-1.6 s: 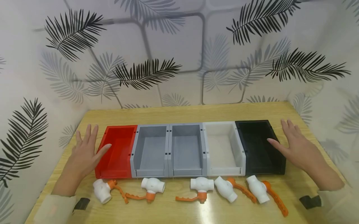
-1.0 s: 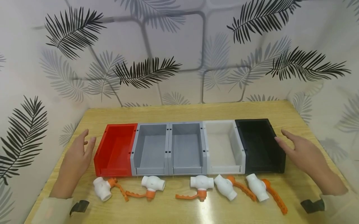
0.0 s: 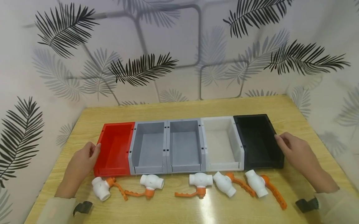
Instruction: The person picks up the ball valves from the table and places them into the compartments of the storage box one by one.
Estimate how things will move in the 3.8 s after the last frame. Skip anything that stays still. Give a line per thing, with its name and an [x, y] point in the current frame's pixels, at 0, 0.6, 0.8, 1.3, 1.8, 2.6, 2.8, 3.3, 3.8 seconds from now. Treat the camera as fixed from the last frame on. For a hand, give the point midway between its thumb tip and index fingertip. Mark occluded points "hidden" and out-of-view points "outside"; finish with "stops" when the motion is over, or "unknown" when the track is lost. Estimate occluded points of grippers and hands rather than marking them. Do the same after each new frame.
row of joined red, gray, white and black storage bins: [186, 146] [185, 146] [185, 145] [185, 145] [186, 142] [185, 136] [185, 134] [185, 128] [185, 123]
left hand: [106, 147] [109, 144] [109, 144] [109, 141] [110, 137] [111, 132] [112, 130] [115, 125] [116, 121]
right hand: [270, 138] [270, 138] [270, 138] [269, 138] [269, 136] [267, 130] [266, 128] [261, 121] [259, 114]

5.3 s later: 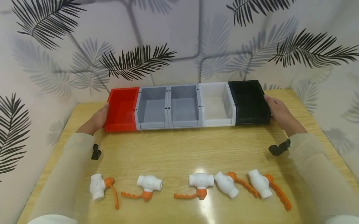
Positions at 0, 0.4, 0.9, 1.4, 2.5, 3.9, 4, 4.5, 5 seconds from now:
left hand: [116, 106] [117, 106] [116, 105] [117, 105] [114, 98] stops
right hand: [259, 99] [258, 96] [258, 95] [258, 96] [275, 117] [270, 172] [270, 174] [273, 185] [270, 185]

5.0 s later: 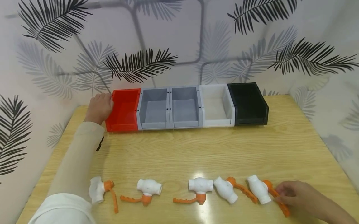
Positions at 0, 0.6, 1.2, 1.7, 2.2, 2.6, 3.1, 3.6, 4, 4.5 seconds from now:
white ball valve with orange handle: [263, 189] [264, 188] [262, 187] [263, 185] [265, 177] [264, 168] [262, 160] [258, 150] [254, 146] [250, 140]
right hand: [268, 189] [268, 189] [267, 186] [268, 184] [270, 177] [269, 169] [265, 161] [260, 153] [256, 149] [252, 144]

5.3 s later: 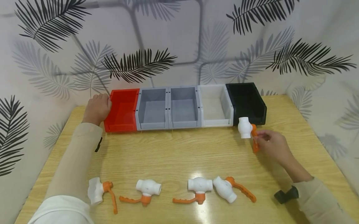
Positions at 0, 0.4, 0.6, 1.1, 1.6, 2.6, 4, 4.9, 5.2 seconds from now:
white ball valve with orange handle: [248, 129] [249, 118] [248, 112] [243, 97] [241, 95] [238, 98] stops
right hand: [250, 134] [251, 125] [251, 119] [246, 105] [245, 101] [243, 105] stops

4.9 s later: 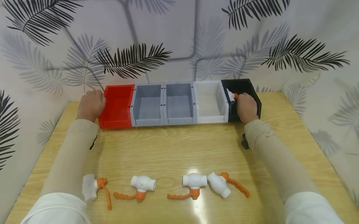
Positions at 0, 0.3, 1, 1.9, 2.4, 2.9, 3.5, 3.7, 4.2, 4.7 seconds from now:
right hand: [237, 102] [237, 102] [237, 103] [236, 99] [237, 123] [240, 156] [233, 181] [232, 182] [232, 181] [231, 179]

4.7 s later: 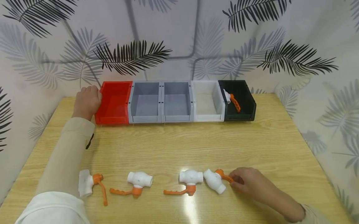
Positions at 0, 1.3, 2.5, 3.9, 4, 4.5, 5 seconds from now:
white ball valve with orange handle: [218, 180] [218, 171] [215, 161] [212, 149] [211, 147] [211, 143] [211, 139]
right hand: [227, 176] [228, 171] [225, 161] [221, 152] [221, 150] [220, 147] [220, 143]

